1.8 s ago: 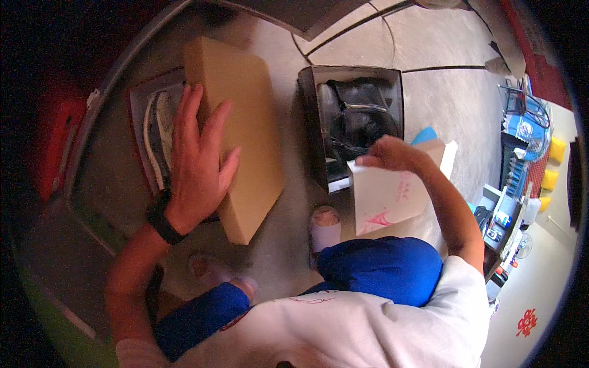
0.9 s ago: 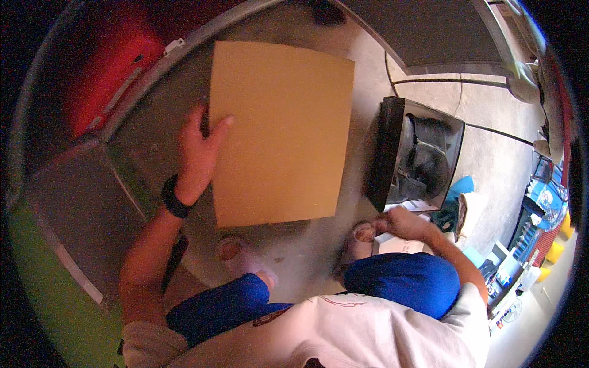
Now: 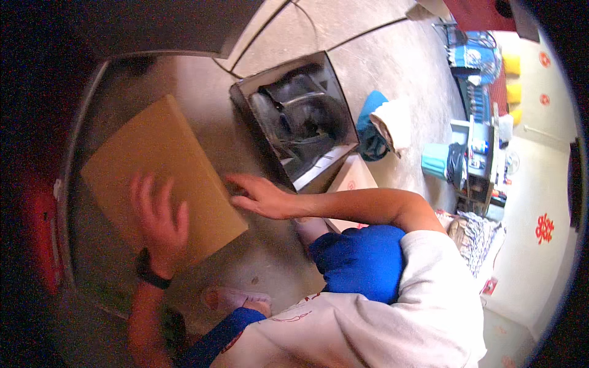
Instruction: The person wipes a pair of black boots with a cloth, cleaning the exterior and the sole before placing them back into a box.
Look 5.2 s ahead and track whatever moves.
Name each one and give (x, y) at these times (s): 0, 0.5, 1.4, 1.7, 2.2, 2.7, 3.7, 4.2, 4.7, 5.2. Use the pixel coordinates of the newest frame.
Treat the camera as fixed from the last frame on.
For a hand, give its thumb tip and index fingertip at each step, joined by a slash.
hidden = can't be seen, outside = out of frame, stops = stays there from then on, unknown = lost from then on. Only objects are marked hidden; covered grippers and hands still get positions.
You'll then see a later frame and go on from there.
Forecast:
brown cardboard shoebox lid: (164, 179) (164, 192) stops
white shoebox lid with red print: (352, 187) (356, 200) (383, 207) stops
black leather ankle boot: (296, 138) (296, 138) (296, 138) (296, 138) (296, 138) (300, 143) (313, 141) (350, 99) (335, 201) (283, 239)
left hand: (175, 202)/(163, 180) (240, 189)/(236, 171) (249, 181)/(237, 181) (250, 172)/(248, 165) (295, 143)/(265, 125) (269, 145)/(256, 135) (265, 141)/(249, 114) (251, 127)/(240, 106) (269, 138)/(267, 128) (286, 238)/(259, 225)
right hand: (234, 198)/(232, 181) (324, 208)/(322, 201) (309, 177)/(299, 166) (244, 184)/(238, 179) (314, 144)/(308, 126) (309, 150)/(304, 137) (315, 134)/(321, 133) (387, 92)/(373, 88) (355, 201)/(326, 186) (289, 269)/(278, 267)

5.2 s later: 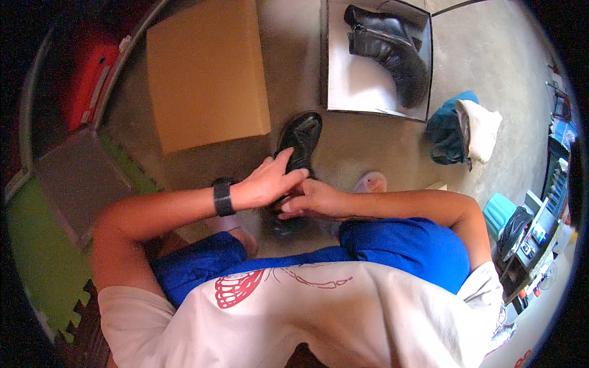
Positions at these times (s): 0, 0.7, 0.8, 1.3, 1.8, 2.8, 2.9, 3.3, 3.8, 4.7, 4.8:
black shoebox with white interior: (377, 60) (377, 60) (377, 60) (377, 60) (377, 60) (377, 60) (378, 56) (382, 60) (392, 58) stops
black leather ankle boot: (294, 166) (296, 158) (296, 156) (282, 168) (284, 166) (302, 157) (307, 157) (306, 162) (315, 102) (306, 74) (315, 78)
left hand: (302, 175)/(286, 152) (275, 223)/(276, 217) (271, 222)/(271, 217) (265, 224)/(263, 218) (273, 224)/(281, 211) (317, 159)/(321, 157) (310, 157)/(318, 155) (319, 166)/(326, 162) (309, 120)/(319, 108) (309, 98)/(315, 79) (312, 99)/(318, 79)
right hand: (285, 210)/(276, 203) (294, 207)/(285, 181) (295, 209)/(285, 181) (287, 209)/(293, 181) (296, 188)/(304, 177) (349, 114)/(354, 82) (366, 120)/(366, 97) (377, 121)/(377, 119) (477, 104)/(497, 103) (463, 154)/(473, 118) (466, 150)/(475, 116)

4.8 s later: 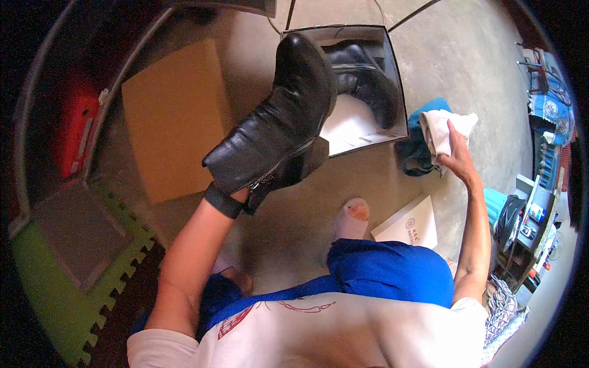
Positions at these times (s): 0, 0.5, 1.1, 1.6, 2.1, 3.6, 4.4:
black leather ankle boot: (278, 124) (285, 100) (336, 132) (320, 131) (305, 127) (258, 156) (257, 146)
off-white cloth: (446, 132) (483, 113) (436, 64) (428, 70) (453, 59) (307, 102) (263, 19)
left hand: (283, 140)/(286, 119) (319, 104)/(324, 77) (345, 165)/(350, 145) (343, 134)/(348, 113) (323, 156)/(327, 132) (293, 138)/(294, 121) (284, 129)/(279, 101)
right hand: (445, 158)/(450, 122) (502, 128)/(495, 115) (399, 100)/(420, 67) (407, 96)/(416, 76) (431, 86)/(435, 69) (311, 137)/(313, 80) (294, 52)/outside

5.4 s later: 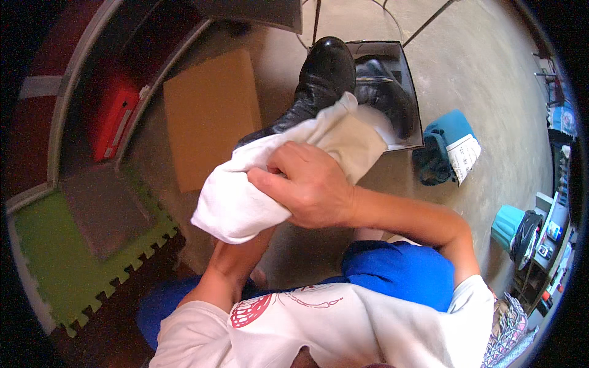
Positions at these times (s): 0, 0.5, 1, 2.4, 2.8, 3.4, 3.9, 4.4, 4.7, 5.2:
black leather ankle boot: (308, 101) (302, 146) (332, 131) (294, 162) (297, 88) (303, 124) (285, 128) (290, 114) (292, 118) (293, 138)
off-white cloth: (281, 170) (332, 76) (349, 49) (292, 95) (310, 46) (300, 90) (377, 89) (357, 99) (374, 79) (358, 102)
left hand: (322, 139)/(319, 112) (329, 139)/(323, 115) (330, 156)/(332, 131) (260, 119)/(279, 95) (233, 95)/(274, 75) (354, 153)/(361, 151) (252, 116)/(274, 117) (291, 110)/(300, 112) (280, 113)/(294, 111) (300, 154)/(309, 137)
right hand: (278, 189)/(263, 169) (322, 92)/(312, 62) (393, 65)/(356, 63) (309, 117)/(309, 85) (307, 69)/(313, 71) (306, 111)/(314, 106) (393, 72)/(375, 79) (355, 99)/(344, 95) (373, 96)/(362, 86) (367, 74)/(352, 80)

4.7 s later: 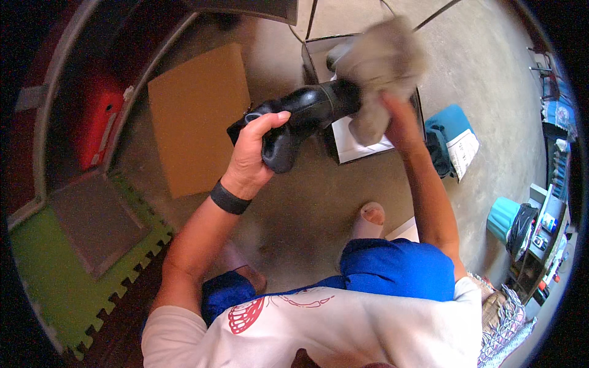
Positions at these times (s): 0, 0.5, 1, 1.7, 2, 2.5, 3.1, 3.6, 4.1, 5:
black leather ankle boot: (294, 118) (296, 140) (292, 159) (286, 162) (287, 138) (297, 111) (295, 111) (293, 91) (276, 92) (289, 131)
off-white cloth: (379, 75) (360, 98) (334, 106) (337, 113) (359, 110) (299, 59) (301, 53) (349, 54) (338, 54) (373, 116)
left hand: (281, 112)/(295, 109) (305, 158)/(313, 138) (331, 193)/(335, 159) (326, 184)/(327, 157) (317, 135)/(315, 114) (258, 73)/(294, 52) (239, 91)/(296, 85) (253, 83)/(266, 75) (251, 90)/(258, 82) (298, 135)/(312, 133)
right hand: (379, 93)/(366, 82) (370, 69)/(353, 75) (340, 119)/(324, 108) (349, 144)/(329, 110) (362, 86)/(339, 87) (298, 87)/(322, 43) (302, 67)/(318, 62) (346, 58)/(343, 54) (351, 63)/(354, 43) (398, 105)/(378, 100)

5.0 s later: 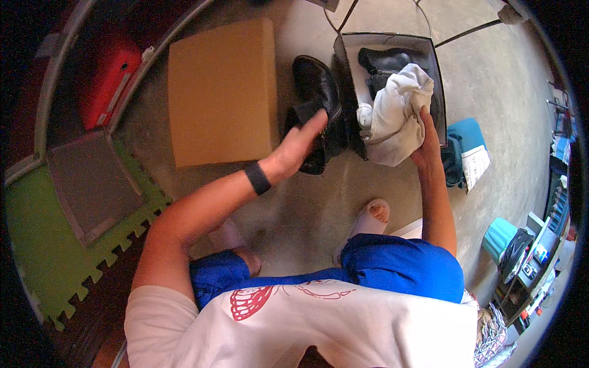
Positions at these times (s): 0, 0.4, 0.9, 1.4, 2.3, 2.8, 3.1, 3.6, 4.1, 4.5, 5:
black leather ankle boot: (316, 112) (327, 104) (315, 83) (224, 83) (223, 97) (232, 85) (205, 73) stops
black leather ankle boot: (387, 66) (387, 66) (387, 66) (387, 66) (387, 66) (387, 66) (387, 66) (387, 66) (387, 66) (405, 84) (413, 73)
off-white cloth: (398, 114) (394, 117) (394, 111) (378, 104) (250, 71) (264, 19) (353, 91) (386, 112) (452, 171) (464, 151) (454, 150)
left hand: (326, 117)/(339, 119) (332, 103)/(331, 102) (305, 63)/(314, 61) (227, 140)/(222, 112) (258, 102)/(260, 90) (244, 100)/(239, 91) (196, 85)/(196, 73) (374, 150)/(363, 114) (413, 125)/(410, 117) (385, 86)/(374, 82) (401, 53)/(409, 55)
right hand: (425, 108)/(405, 100) (412, 119)/(398, 110) (414, 121)/(398, 105) (397, 113)/(388, 95) (283, 70)/(248, 66) (294, 18)/outside (364, 81)/(350, 48) (429, 104)/(403, 92) (475, 167)/(466, 154) (486, 164)/(476, 148) (464, 159)/(465, 148)

